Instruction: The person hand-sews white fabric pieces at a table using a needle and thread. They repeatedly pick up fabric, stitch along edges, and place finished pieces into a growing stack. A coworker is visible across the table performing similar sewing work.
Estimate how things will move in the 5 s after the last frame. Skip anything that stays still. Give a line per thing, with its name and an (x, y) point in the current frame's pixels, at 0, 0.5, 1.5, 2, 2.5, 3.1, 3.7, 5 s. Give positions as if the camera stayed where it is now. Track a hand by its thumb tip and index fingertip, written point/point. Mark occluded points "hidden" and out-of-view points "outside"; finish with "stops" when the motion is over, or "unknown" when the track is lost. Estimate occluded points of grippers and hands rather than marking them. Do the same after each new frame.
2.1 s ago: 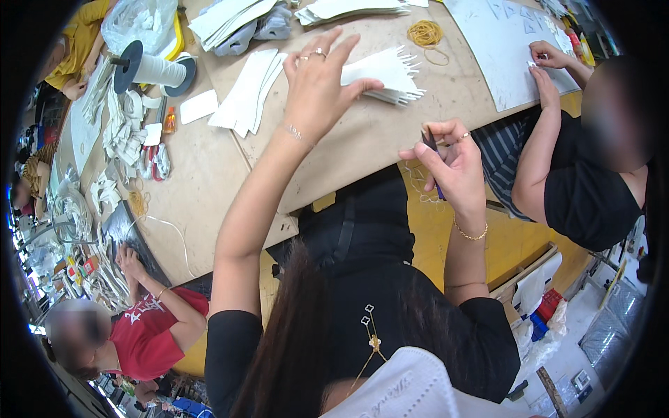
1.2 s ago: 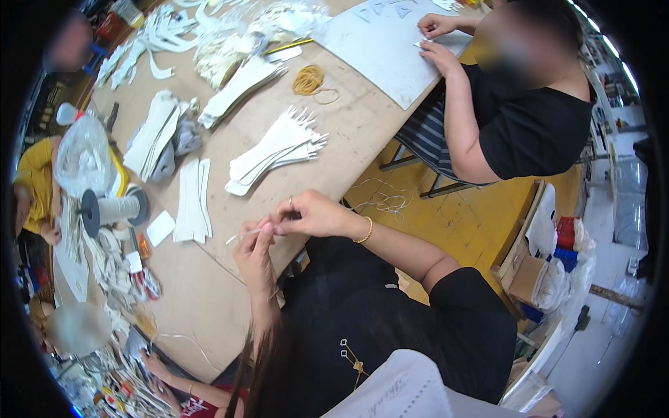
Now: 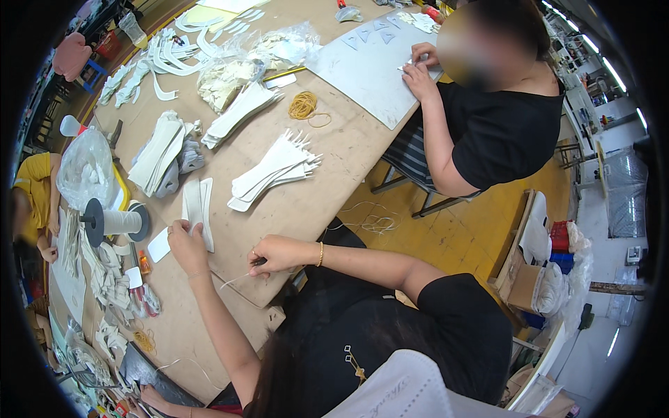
long narrow white tape: (238, 279) (243, 249) (259, 258) (256, 256) (257, 256) (274, 251) (282, 250) hidden
white flared fabric piece: (191, 209) (191, 226) (260, 267) (262, 266) (261, 266) (272, 261) (277, 263) (283, 240)
left hand: (198, 226)/(187, 226) (194, 236)/(195, 229) (271, 276)/(261, 265) (271, 275)/(262, 266) (271, 276)/(261, 265) (273, 277)/(258, 256) (292, 275)/(282, 252) (280, 249)/(276, 230)
right hand: (253, 275)/(259, 273) (268, 246)/(264, 247) (262, 252)/(269, 255) (266, 251)/(272, 254) (266, 251)/(274, 255) (286, 247)/(299, 247) (289, 247)/(298, 243) (277, 213)/(278, 209)

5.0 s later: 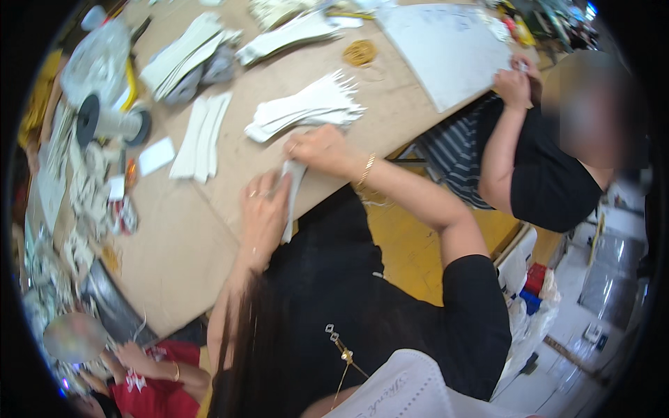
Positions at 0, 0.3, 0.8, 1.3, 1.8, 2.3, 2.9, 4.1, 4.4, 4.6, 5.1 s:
long narrow white tape: hidden (297, 156) (308, 158) (312, 157) (308, 158) (300, 168) (293, 176) hidden hidden (261, 181) (287, 191)
white flared fabric piece: (294, 186) (297, 184) (296, 183) (297, 180) (300, 179) (297, 210) (306, 207) (291, 200) (286, 203) (272, 200) (272, 195)
left hand: (286, 193)/(289, 172) (294, 194)/(297, 175) (297, 196)/(298, 176) (296, 197)/(299, 174) (295, 186)/(294, 160) (285, 198)/(280, 177) (285, 198)/(281, 176) (257, 163)/(254, 159) (267, 201)/(272, 182) (249, 197)/(251, 175) (264, 206)/(269, 184)
right hand: (295, 154)/(296, 151) (298, 159)/(300, 152) (331, 162)/(318, 157) (336, 158)/(316, 152) (338, 160)/(314, 156) (322, 171)/(328, 164) (311, 188)/(308, 177) (313, 207)/(294, 192) (297, 197)/(285, 184) (272, 185)/(264, 177) (319, 207)/(301, 198)

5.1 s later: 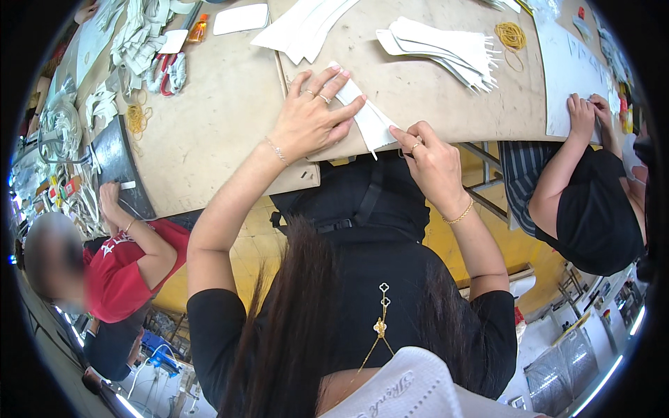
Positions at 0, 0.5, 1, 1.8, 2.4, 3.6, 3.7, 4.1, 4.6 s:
small dark thread snips: hidden hidden hidden (416, 154) (476, 143) (346, 92) (363, 93) hidden hidden
long narrow white tape: (380, 115) (387, 121) (395, 131) (406, 143) (454, 158) (327, 80) (328, 78) (284, 32) (337, 21)
white flared fabric piece: (363, 112) (364, 112) (366, 117) (367, 151) (430, 94) (442, 40) stops
white flared fabric piece: (284, 21) (284, 21) (284, 21) (284, 21) (284, 21) (308, 10) (310, 6) (305, 12) (244, 72)
left hand: (345, 118)/(362, 99) (353, 133)/(374, 114) (362, 128)/(376, 108) (355, 148)/(347, 145) (423, 91)/(410, 87) (301, 26)/(293, 12) (301, 27)/(295, 7) (292, 20)/(286, 7) (249, 59)/(257, 56)
right hand: (405, 149)/(393, 130) (416, 149)/(400, 131) (417, 166)/(412, 144) (408, 155)/(417, 135) (463, 136)/(472, 120) (337, 99)/(346, 90) (343, 96)/(351, 89) (309, 53)/(313, 42) (334, 24)/(342, 20)

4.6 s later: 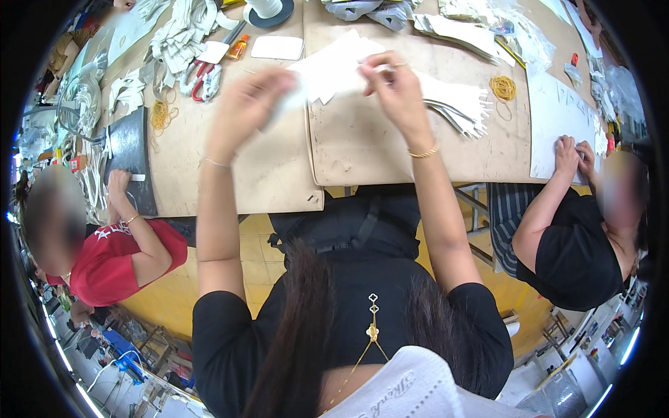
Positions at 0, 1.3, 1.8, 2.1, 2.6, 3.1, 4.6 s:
small dark thread snips: hidden (372, 139) (371, 141) (376, 143) (405, 170) (402, 167) (427, 172)
long narrow white tape: (361, 66) (338, 134) (340, 136) (345, 138) (367, 153) (376, 158) (405, 166)
white flared fabric piece: (282, 94) (345, 154) (340, 154) (344, 154) (353, 156) (353, 154) (368, 165)
left hand: (285, 84)/(290, 84) (335, 162)/(336, 150) (335, 160)/(335, 149) (333, 158)/(334, 146) (332, 160)/(340, 135) (344, 172)/(363, 152) (381, 188)/(400, 165)
right hand: (358, 68)/(364, 66) (349, 137)/(353, 143) (353, 138)/(359, 147) (359, 141)/(366, 150) (384, 163)/(389, 173) (382, 162)/(389, 172) (413, 167)/(423, 170)

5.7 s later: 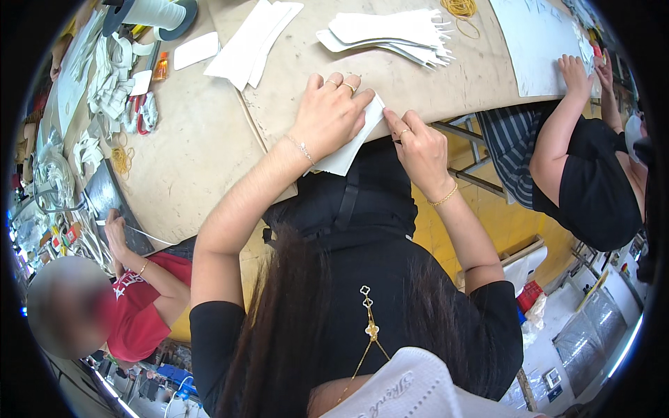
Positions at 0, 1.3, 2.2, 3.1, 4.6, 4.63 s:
long narrow white tape: (382, 103) (313, 96) hidden (345, 121) (360, 141) (360, 139)
white flared fabric piece: (354, 138) (341, 126) (323, 118) (330, 123) (339, 161) (339, 160)
left hand: (357, 112)/(369, 94) (309, 122)/(301, 109) (284, 112)/(273, 85) (311, 137)/(325, 109) (325, 162)/(321, 161) (325, 161)/(320, 161)
right hand: (395, 130)/(387, 113) (323, 93)/(329, 89) (342, 114)/(318, 102) (376, 137)/(353, 126) (366, 149)/(362, 127) (366, 148)/(362, 126)

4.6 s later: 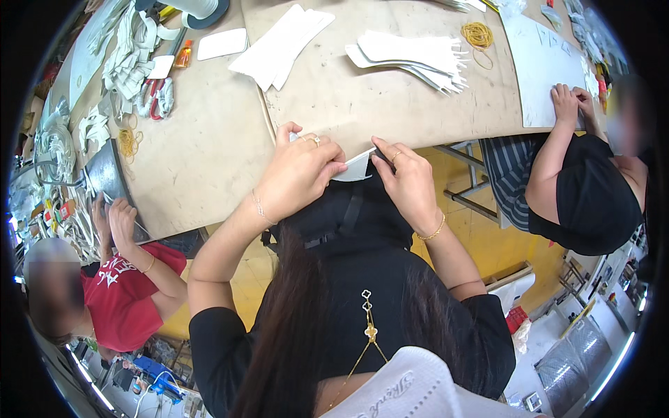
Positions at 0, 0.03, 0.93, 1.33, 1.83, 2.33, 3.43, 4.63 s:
small dark thread snips: (385, 161) (385, 160) (434, 93) (358, 102) (401, 91) hidden (345, 107) (384, 124)
long narrow white tape: (371, 150) (371, 149) (407, 112) (289, 95) (368, 97) (294, 89) (308, 116) (342, 123)
white flared fabric piece: (350, 167) (350, 166) (407, 43) stops
white flared fabric piece: (268, 44) (268, 44) (268, 44) (268, 44) (268, 44) (284, 25) (328, 135) (335, 133)
left hand: (338, 166)/(333, 165) (337, 166)/(333, 165) (403, 127)/(407, 118) (304, 104)/(308, 96) (284, 61)/(276, 51) (278, 46)/(269, 41) (323, 149)/(321, 131) (322, 146)/(322, 116)
right hand: (376, 159)/(375, 137) (376, 157)/(375, 136) (410, 96)/(404, 63) (316, 108)/(319, 95) (342, 107)/(339, 99) (303, 94)/(313, 88) (319, 117)/(324, 122) (360, 129)/(372, 137)

